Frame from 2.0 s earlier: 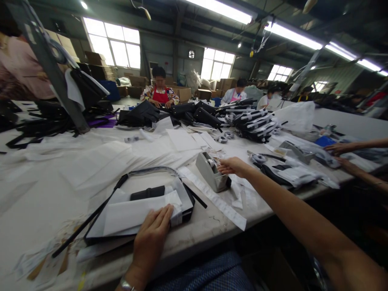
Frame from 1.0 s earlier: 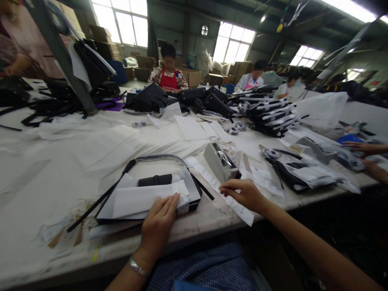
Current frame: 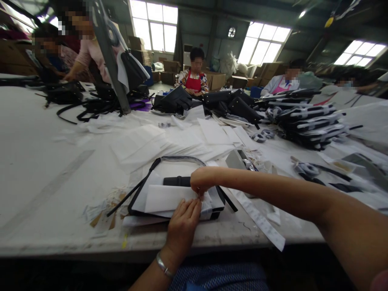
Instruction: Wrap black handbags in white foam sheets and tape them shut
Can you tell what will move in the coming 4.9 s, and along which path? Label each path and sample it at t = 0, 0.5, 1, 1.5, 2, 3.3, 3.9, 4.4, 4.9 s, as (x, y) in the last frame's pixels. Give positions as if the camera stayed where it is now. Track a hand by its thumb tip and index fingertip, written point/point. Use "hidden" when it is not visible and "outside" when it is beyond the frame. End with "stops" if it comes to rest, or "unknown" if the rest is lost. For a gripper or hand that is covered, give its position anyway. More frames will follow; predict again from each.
black handbag with white foam wrap: (176, 198) (176, 199) (177, 197) (179, 198) (180, 199) (192, 193) (182, 188) stops
narrow white foam strip: hidden hidden hidden hidden hidden hidden (332, 207) (307, 193) (310, 190)
piece of clear tape: (201, 196) (199, 192) (201, 182) (200, 191) (202, 188) hidden hidden hidden hidden
left hand: (195, 212)/(202, 202) (193, 211)/(202, 202) (193, 211)/(202, 202) (195, 212)/(201, 205) (199, 210)/(203, 207) (170, 216)/(179, 204) (171, 213)/(168, 196) unknown
right hand: (204, 198)/(203, 197) (200, 195)/(200, 183) (197, 174)/(198, 169) (199, 198)/(193, 180) (199, 180)/(195, 180) (213, 220)/(211, 215) (202, 217)/(198, 201) (297, 208)/(291, 194) (312, 186)/(298, 187)

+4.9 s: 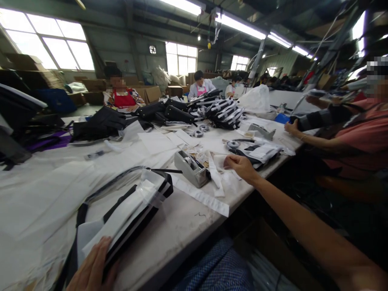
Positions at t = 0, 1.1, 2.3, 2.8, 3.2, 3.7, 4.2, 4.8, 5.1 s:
black handbag with white foam wrap: (124, 220) (100, 213) (137, 208) (139, 200) (140, 198) (142, 202) (141, 220) (146, 218) (152, 220)
narrow white foam strip: (222, 162) (137, 210) (119, 274) (138, 247) (134, 241) (114, 247) (119, 215) (124, 207) (121, 199)
left hand: (116, 259)/(106, 242) (92, 258)/(58, 256) (125, 244)/(131, 224) (129, 235)/(129, 215) (129, 231)/(129, 212) (136, 235)/(137, 218) (132, 257)/(144, 236) (134, 256)/(148, 235) (141, 257)/(153, 239)
right hand: (224, 158)/(221, 162) (152, 242)/(149, 216) (143, 245)/(147, 246) (148, 233)/(153, 232) (148, 235)/(154, 238) (142, 234)/(141, 236) (127, 193)/(126, 195) (145, 192)/(136, 191) (134, 190)/(127, 192)

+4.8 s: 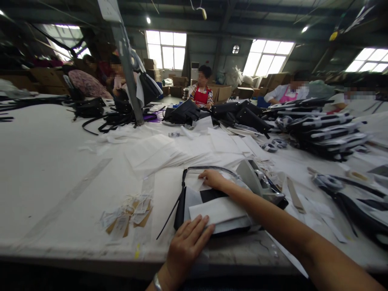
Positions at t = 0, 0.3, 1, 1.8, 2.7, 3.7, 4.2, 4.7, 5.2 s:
black handbag with white foam wrap: (215, 210) (221, 216) (228, 216) (229, 218) (222, 219) (225, 219) (226, 216) (229, 215) (229, 217)
narrow white foam strip: (195, 188) (195, 180) (205, 222) (211, 225) (208, 225) (209, 224) (216, 237) (214, 242) (211, 282)
left hand: (201, 236)/(214, 226) (207, 242)/(219, 234) (209, 246)/(216, 236) (202, 242)/(210, 225) (204, 245)/(215, 234) (203, 244)/(215, 233) (204, 242)/(216, 231) stops
right hand: (206, 182)/(198, 177) (199, 176)/(193, 174) (210, 221)/(198, 216) (219, 249)/(207, 245) (201, 200)/(205, 205) (206, 204)/(202, 204) (244, 259)/(229, 250) (226, 270)/(215, 267) outside

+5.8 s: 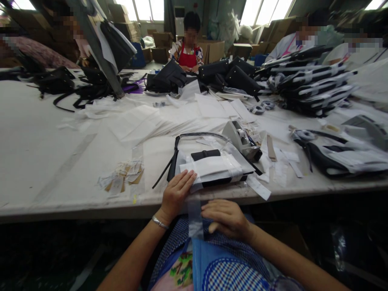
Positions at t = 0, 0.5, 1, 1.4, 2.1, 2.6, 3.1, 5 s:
narrow white foam strip: (195, 217) (194, 182) (192, 183) (192, 185) (190, 186) (197, 221) (198, 182) (191, 175)
right hand: (208, 229)/(201, 216) (200, 187)/(195, 188) (198, 189)/(193, 190) (200, 190)/(195, 190) (199, 202)/(189, 198) (199, 214)/(190, 212) (201, 177)/(193, 179) unknown

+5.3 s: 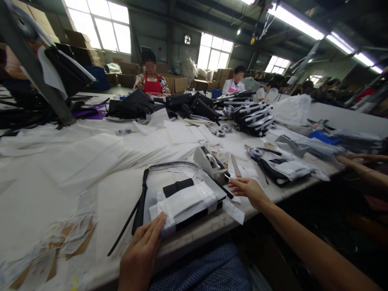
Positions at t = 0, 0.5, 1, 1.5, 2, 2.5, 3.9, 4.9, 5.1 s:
black handbag with white foam wrap: (181, 200) (181, 200) (177, 204) (170, 206) (177, 202) stops
piece of clear tape: (228, 179) (236, 182) (185, 217) (165, 201) hidden hidden (166, 216) (161, 198) (162, 193)
right hand: (229, 178)/(230, 183) (235, 181)/(235, 183) (191, 214)/(186, 220) (166, 181)/(175, 200) unknown

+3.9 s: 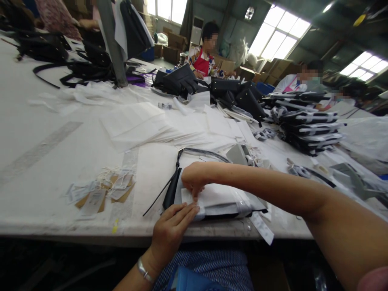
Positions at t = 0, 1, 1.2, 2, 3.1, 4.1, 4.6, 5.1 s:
black handbag with white foam wrap: (213, 196) (213, 194) (214, 195) (211, 200) (209, 194) (217, 144) hidden hidden
piece of clear tape: (195, 202) (192, 183) (192, 179) (191, 185) hidden hidden hidden hidden
small roll of translucent wrapping strip: (164, 106) (164, 106) (164, 106) (164, 106) (164, 106) (164, 106) (169, 106) (180, 104)
left hand: (187, 218)/(198, 208) (188, 216)/(198, 206) (188, 217)/(198, 206) (188, 218)/(201, 210) (172, 184)/(168, 165) (167, 121)/(168, 122) (167, 107)/(167, 105) (184, 103)/(179, 106)
right hand: (196, 201)/(199, 193) (192, 183)/(195, 174) (190, 170)/(192, 167) (188, 181)/(188, 178) (246, 179)/(249, 167) (250, 159)/(218, 141) unknown

